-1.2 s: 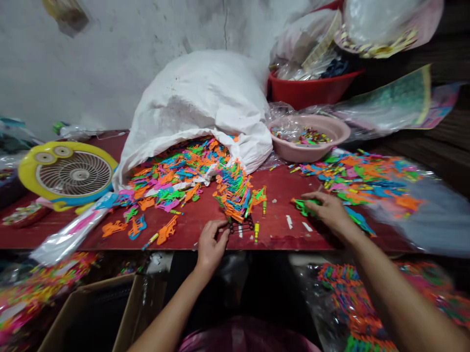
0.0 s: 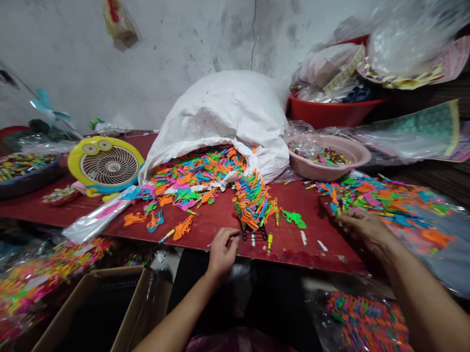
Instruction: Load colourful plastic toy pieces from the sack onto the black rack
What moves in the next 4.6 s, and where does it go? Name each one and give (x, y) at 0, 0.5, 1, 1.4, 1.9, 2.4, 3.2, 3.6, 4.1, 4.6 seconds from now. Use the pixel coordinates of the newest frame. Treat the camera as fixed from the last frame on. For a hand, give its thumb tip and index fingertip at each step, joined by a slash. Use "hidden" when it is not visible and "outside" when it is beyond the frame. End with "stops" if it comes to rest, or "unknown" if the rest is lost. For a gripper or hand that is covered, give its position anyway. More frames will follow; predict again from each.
blue plastic toy piece: (336, 209) (242, 248) (227, 243) (228, 222) (249, 228) hidden hidden hidden hidden hidden
left hand: (237, 237)/(241, 233) (252, 255)/(250, 255) (238, 253)/(239, 253) (233, 235)/(231, 231) (249, 236)/(245, 237) (258, 251)/(261, 239) (246, 216)/(243, 219) (248, 220)/(246, 222) (234, 209)/(228, 189) (236, 215)/(229, 195)
right hand: (334, 214)/(340, 217) (249, 255)/(251, 252) (239, 255)/(233, 251) (267, 239)/(267, 232) (269, 235)/(271, 223) (258, 247)/(260, 251) (263, 211)/(269, 214) (259, 211)/(265, 214) (275, 234)/(279, 234) (275, 242)/(281, 252)

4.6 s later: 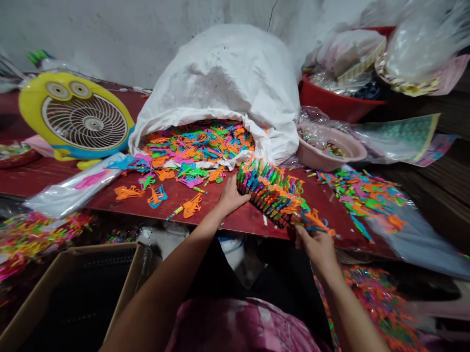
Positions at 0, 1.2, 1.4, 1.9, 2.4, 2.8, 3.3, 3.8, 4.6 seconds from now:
black rack loaded with colourful toy pieces: (271, 193) (269, 197) (268, 196) (268, 196) (269, 195) (259, 192) (261, 192) stops
left hand: (250, 196)/(242, 175) (250, 209)/(236, 199) (249, 209)/(236, 198) (249, 209)/(236, 197) (242, 204)/(231, 187) (309, 213)/(310, 201) (307, 208)/(302, 206) stops

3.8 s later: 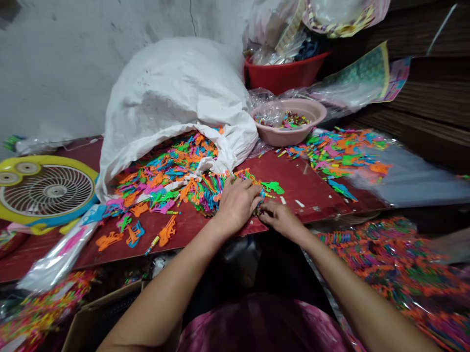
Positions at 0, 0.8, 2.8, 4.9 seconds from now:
black rack loaded with colourful toy pieces: (224, 195) (221, 195) (206, 196) (210, 193)
left hand: (261, 198)/(261, 192) (261, 196)/(260, 195) (215, 224)/(209, 210) (200, 218)/(203, 210)
right hand: (261, 214)/(259, 216) (257, 213)/(259, 218) (318, 177)/(315, 173) (212, 222)/(218, 223)

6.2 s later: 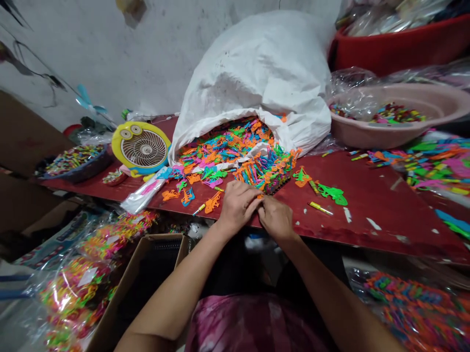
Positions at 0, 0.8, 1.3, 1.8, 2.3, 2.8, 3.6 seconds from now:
left hand: (263, 198)/(262, 195) (255, 204)/(253, 203) (252, 197)/(253, 197) (251, 198)/(249, 203) (252, 202)/(251, 209) (243, 191)/(238, 189) (253, 191)/(253, 194)
right hand: (260, 202)/(260, 203) (278, 192)/(277, 193) (288, 179)/(285, 168) (288, 181)/(285, 174) stops

